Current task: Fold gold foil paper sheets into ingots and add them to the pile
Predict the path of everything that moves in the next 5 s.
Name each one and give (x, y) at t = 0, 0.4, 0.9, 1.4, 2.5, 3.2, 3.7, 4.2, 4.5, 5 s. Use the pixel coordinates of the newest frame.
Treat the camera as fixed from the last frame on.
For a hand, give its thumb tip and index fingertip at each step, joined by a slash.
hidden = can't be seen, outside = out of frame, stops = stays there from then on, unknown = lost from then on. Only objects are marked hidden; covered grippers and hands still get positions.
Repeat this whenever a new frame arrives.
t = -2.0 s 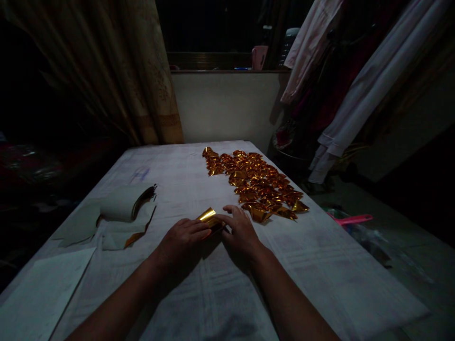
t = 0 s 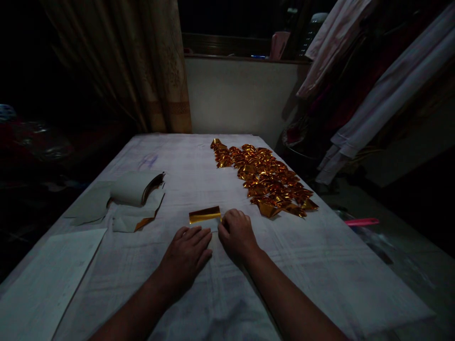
gold foil paper sheet: (205, 220) (205, 221) (205, 221) (204, 222) (206, 219) (208, 224) (216, 222) (211, 219) stops
left hand: (209, 249)/(215, 236) (209, 247)/(214, 235) (197, 251)/(201, 238) (190, 251)/(196, 239) (196, 232)/(195, 225) (194, 217)/(187, 201) (208, 240)/(214, 225) (211, 242)/(215, 223) (211, 240)/(212, 223) (211, 234)/(212, 233)
right hand: (222, 223)/(222, 225) (224, 225)/(218, 217) (216, 247)/(215, 226) (198, 255)/(197, 232) (217, 231)/(216, 218) (222, 217)/(221, 209) (229, 211)/(227, 201) (215, 244)/(211, 229) (215, 239)/(212, 228) (214, 241)/(213, 229)

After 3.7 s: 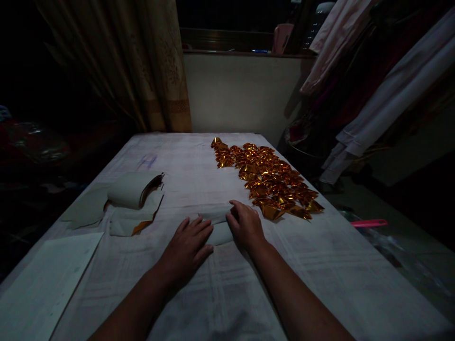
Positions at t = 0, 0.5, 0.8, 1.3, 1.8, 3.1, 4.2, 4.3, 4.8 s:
left hand: (208, 245)/(215, 229) (211, 247)/(215, 227) (211, 245)/(212, 226) (211, 239)/(212, 237) (205, 233)/(207, 237) (222, 255)/(226, 230) stops
right hand: (230, 214)/(228, 203) (215, 249)/(211, 233) (216, 243)/(212, 232) (214, 245)/(213, 233) (229, 231)/(223, 230) (229, 221)/(229, 225) (228, 223)/(228, 217) (232, 223)/(229, 215) (221, 245)/(220, 223)

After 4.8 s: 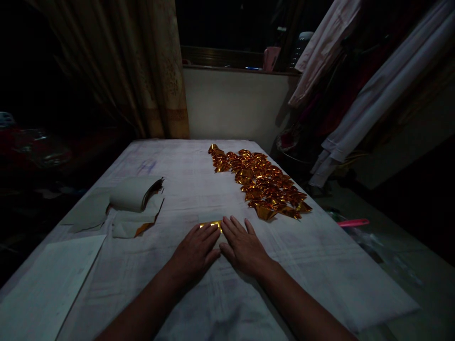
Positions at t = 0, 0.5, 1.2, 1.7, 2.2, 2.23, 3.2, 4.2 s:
left hand: (218, 250)/(222, 232) (199, 249)/(205, 235) (191, 248)/(198, 236) (202, 238)/(210, 231) (210, 229)/(211, 230) (210, 229)/(212, 230) (208, 225)/(209, 229) (209, 224)/(206, 229)
right hand: (220, 244)/(218, 223) (216, 245)/(218, 223) (220, 247)/(221, 225) (227, 240)/(223, 224) (219, 234)/(212, 228) (219, 234)/(212, 227) (217, 226)/(217, 231) (219, 224)/(218, 226)

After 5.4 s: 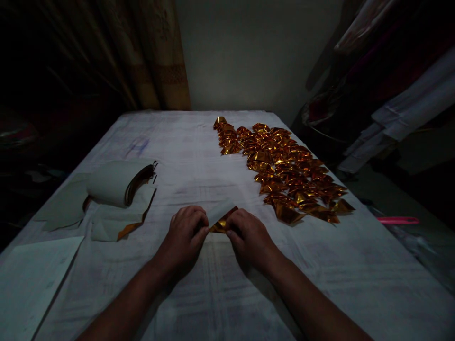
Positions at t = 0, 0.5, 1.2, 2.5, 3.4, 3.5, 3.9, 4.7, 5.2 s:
left hand: (205, 227)/(205, 229) (218, 237)/(225, 231) (213, 232)/(217, 231) (207, 250)/(216, 232) (207, 251)/(221, 233) (208, 250)/(221, 233) (208, 250)/(223, 234) (206, 252)/(220, 239) (209, 253)/(220, 243)
right hand: (231, 231)/(228, 232) (231, 228)/(226, 229) (242, 230)/(228, 219) (223, 236)/(222, 237) (225, 229)/(229, 232) (226, 228)/(229, 232) (225, 227)/(228, 230) (230, 226)/(227, 229) (218, 224)/(226, 226)

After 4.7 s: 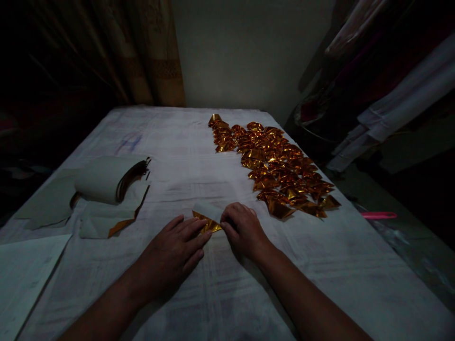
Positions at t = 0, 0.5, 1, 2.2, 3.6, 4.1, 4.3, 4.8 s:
left hand: (200, 248)/(214, 234) (203, 248)/(215, 238) (203, 246)/(213, 237) (197, 228)/(196, 230) (194, 225)/(200, 218) stops
right hand: (224, 222)/(222, 224) (213, 220)/(221, 222) (223, 222)/(216, 221) (210, 228)/(211, 228) (216, 217)/(211, 210) (203, 240)/(202, 212) (207, 236)/(206, 210) (214, 225)/(207, 214)

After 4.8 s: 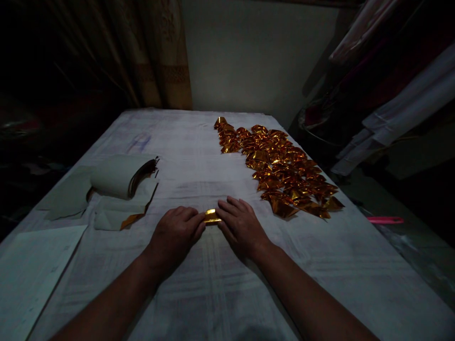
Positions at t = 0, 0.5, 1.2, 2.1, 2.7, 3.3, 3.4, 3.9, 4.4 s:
gold foil paper sheet: (211, 217) (210, 218) (209, 218) (209, 216) (207, 215) (207, 219) (207, 219) (212, 215) (214, 230)
left hand: (203, 222)/(207, 217) (205, 222)/(205, 219) (205, 225)/(204, 217) (197, 220)/(199, 216) (197, 219)/(196, 206) (195, 218)/(194, 205) (194, 218)/(196, 207) (197, 221)/(201, 213) (203, 235)/(205, 234)
right hand: (219, 222)/(212, 211) (218, 222)/(211, 213) (219, 223)/(213, 214) (220, 219)/(213, 211) (219, 221)/(213, 206) (219, 224)/(210, 212) (220, 223)/(211, 212) (225, 218)/(218, 213) (224, 231)/(219, 231)

